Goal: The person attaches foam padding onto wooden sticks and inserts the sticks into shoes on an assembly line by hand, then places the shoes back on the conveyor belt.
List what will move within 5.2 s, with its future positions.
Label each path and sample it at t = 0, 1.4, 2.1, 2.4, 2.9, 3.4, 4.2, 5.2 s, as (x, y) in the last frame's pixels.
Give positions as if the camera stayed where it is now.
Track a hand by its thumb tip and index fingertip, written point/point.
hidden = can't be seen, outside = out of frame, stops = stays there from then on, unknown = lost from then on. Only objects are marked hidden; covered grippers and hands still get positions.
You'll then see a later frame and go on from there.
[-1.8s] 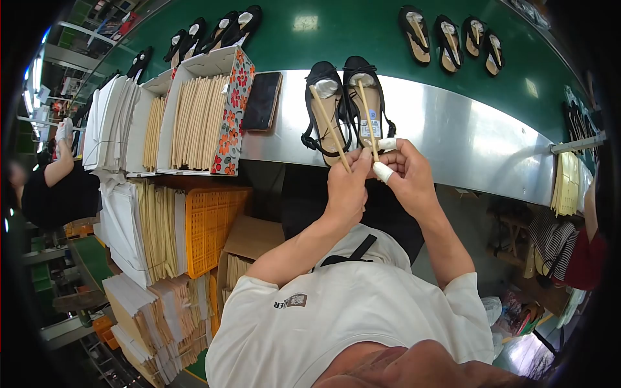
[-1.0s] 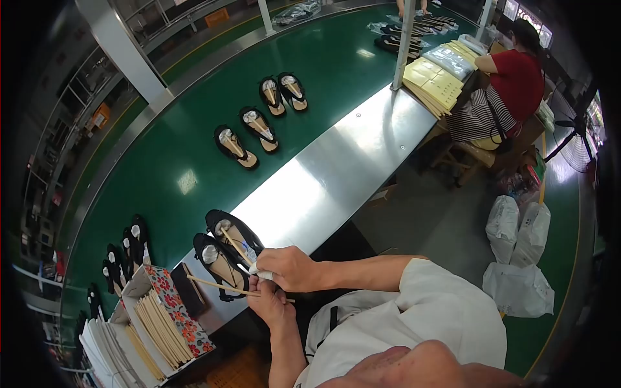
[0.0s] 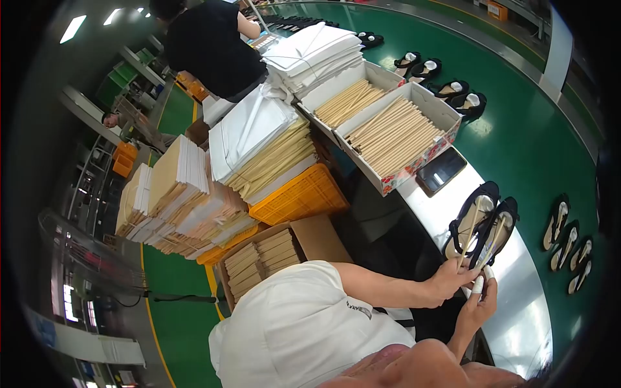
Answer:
wooden stick: (468, 241) (469, 240) (479, 247) (477, 240) (479, 239) (478, 237) (480, 236) (483, 234)
left hand: (476, 268)/(478, 269) (464, 264)/(465, 275) (460, 245)/(469, 235) (459, 249)/(468, 240) (460, 249)/(469, 240) (457, 251)/(458, 241) (465, 253)/(461, 246) (458, 250)/(459, 254)
right hand: (481, 280)/(487, 270) (439, 305)/(439, 298) (453, 278)/(443, 279) (453, 275)/(446, 275) (454, 275)/(447, 274) (453, 266)/(449, 267) (451, 268)/(446, 267) (457, 267)/(464, 255)

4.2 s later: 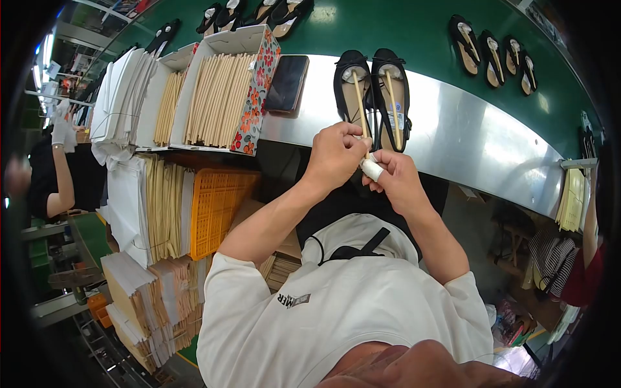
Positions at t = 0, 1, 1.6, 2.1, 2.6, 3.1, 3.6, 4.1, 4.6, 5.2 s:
black slingback shoe: (353, 97) (353, 96) (363, 96) (359, 95) (354, 97) (353, 98) (356, 98) (392, 70) (442, 33) (442, 33)
black slingback shoe with tag: (390, 101) (390, 101) (390, 101) (390, 101) (390, 101) (390, 101) (389, 91) (419, 63) (465, 40) (465, 40)
black slingback shoe: (262, 12) (262, 12) (262, 12) (262, 12) (262, 12) (262, 12) (262, 12) (262, 12) (262, 12) (307, 18)
black slingback shoe with tag: (289, 16) (289, 16) (289, 16) (289, 16) (289, 16) (289, 16) (289, 16) (289, 16) (289, 16) (324, 10)
wooden stick: (393, 109) (393, 109) (393, 109) (393, 109) (393, 109) (393, 109) (391, 85) hidden hidden hidden
wooden stick: (363, 116) (362, 113) (370, 113) (364, 111) (360, 111) (359, 113) (366, 110) (401, 60) (446, 33) (446, 33)
left hand: (369, 140)/(360, 135) (358, 144)/(364, 144) (359, 151)/(362, 144) (357, 155)/(365, 146) (356, 149)/(367, 146) (357, 151)/(367, 150) (370, 150)/(378, 153) (345, 124)/(347, 116) (337, 112)/(333, 103) (331, 119)/(325, 110)
right hand: (366, 165)/(361, 168) (370, 161)/(367, 145) (377, 164)/(379, 153) (375, 164)/(371, 155) (382, 161)/(377, 145) (382, 170)/(373, 150) (385, 110)/(377, 96) (429, 61)/(428, 57) (334, 6)/outside (327, 12)/(327, 6)

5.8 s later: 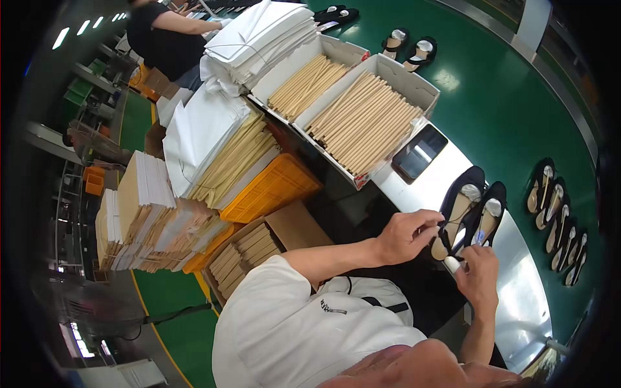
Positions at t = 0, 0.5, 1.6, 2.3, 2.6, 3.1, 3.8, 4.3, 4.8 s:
wooden stick: hidden hidden hidden hidden hidden hidden (473, 258) (485, 266) (483, 266)
wooden stick: hidden hidden hidden hidden hidden hidden (468, 252) (478, 260) (491, 267)
left hand: (434, 230)/(441, 216) (352, 113)/(350, 103) (345, 113)/(337, 98) (312, 96)/(297, 86) (312, 95)/(301, 86) (297, 79)/(294, 78) (466, 273)/(472, 268) (477, 275)/(481, 270) (467, 281)/(478, 272)
right hand: (462, 266)/(465, 259) (503, 261)/(506, 253) (499, 257)/(501, 250) (497, 257)/(500, 250) (497, 258)/(498, 251) (497, 258)/(498, 251) (451, 304)/(449, 298) (450, 314)/(444, 312) (458, 309)/(450, 309)

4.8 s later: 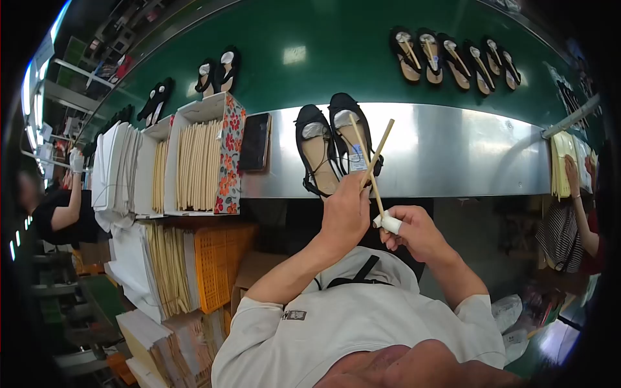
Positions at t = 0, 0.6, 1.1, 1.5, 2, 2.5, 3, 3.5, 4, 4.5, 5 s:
wooden stick: (367, 167) (358, 163) (356, 157) (355, 155) (353, 152) (355, 155) (370, 150) (366, 148) (365, 148) (359, 151) (359, 152)
wooden stick: (375, 160) (369, 156) (357, 153) (348, 150) (349, 153) (336, 178) (344, 190) (340, 192) (349, 198) (346, 200) (340, 200)
left hand: (365, 193)/(365, 176) (363, 190)/(362, 176) (364, 184)/(356, 173) (365, 183)/(357, 176) (363, 181)/(361, 176) (355, 192)/(360, 192) (364, 184)/(365, 178) (362, 191)/(361, 187) (359, 188)/(364, 184) (360, 188)/(367, 187) (357, 187)/(370, 188)
right hand: (384, 220)/(379, 227) (375, 205)/(371, 212) (370, 199)/(366, 205) (370, 201)/(365, 205) (372, 196)/(368, 193) (369, 196)/(371, 186) (379, 197)/(380, 189) (375, 193)/(373, 187) (374, 201)/(372, 191) (372, 188)/(373, 170) (369, 190)/(372, 172)

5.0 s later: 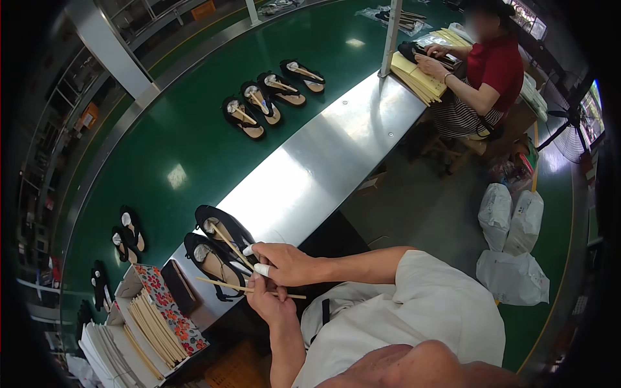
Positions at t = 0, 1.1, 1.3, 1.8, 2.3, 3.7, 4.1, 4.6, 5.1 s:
black slingback shoe with tag: (229, 236) (212, 257) stops
wooden stick: (233, 247) (216, 264) stops
wooden stick: (250, 289) (230, 279) (228, 284) (225, 284) (221, 282) (215, 280) (211, 285) stops
left hand: (253, 271)/(263, 264) (233, 298)/(227, 292) (242, 295)/(234, 289) (234, 300)/(227, 292) (237, 295)/(231, 287) (231, 294)/(235, 294) (225, 295)/(233, 294) (231, 293)/(236, 290) (227, 305)/(229, 299)
right hand: (261, 267)/(254, 252) (271, 300)/(274, 305) (264, 300)/(266, 306) (260, 303)/(262, 308) (251, 298)/(255, 302) (250, 297)/(248, 297) (244, 295)/(238, 292) (245, 293)/(233, 288) (242, 294)/(232, 288)

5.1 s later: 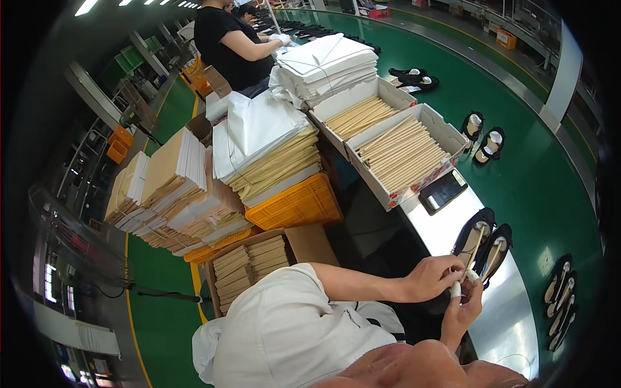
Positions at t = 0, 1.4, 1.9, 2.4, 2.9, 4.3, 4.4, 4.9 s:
black slingback shoe: (472, 242) (469, 242) (467, 242) (469, 242) (469, 242) (548, 235) (553, 218) (553, 218)
black slingback shoe with tag: (493, 255) (493, 255) (493, 255) (493, 255) (493, 255) (553, 259) (558, 261) (558, 261)
wooden stick: (474, 253) (471, 251) (468, 250) (470, 251) (471, 252) (552, 234) (551, 229) (549, 205)
left hand: (461, 274)/(459, 271) (456, 275)/(457, 277) (455, 274)/(454, 279) (457, 273)/(460, 277) (452, 271)/(457, 277) (463, 237)/(466, 229) (462, 238)/(465, 228) (460, 234)/(464, 222)
right hand: (460, 285)/(467, 275) (459, 283)/(463, 274) (457, 283)/(461, 276) (458, 284)/(466, 271) (459, 283)/(465, 274) (560, 243)/(559, 234) (546, 214)/(548, 200) (489, 160)/(490, 156)

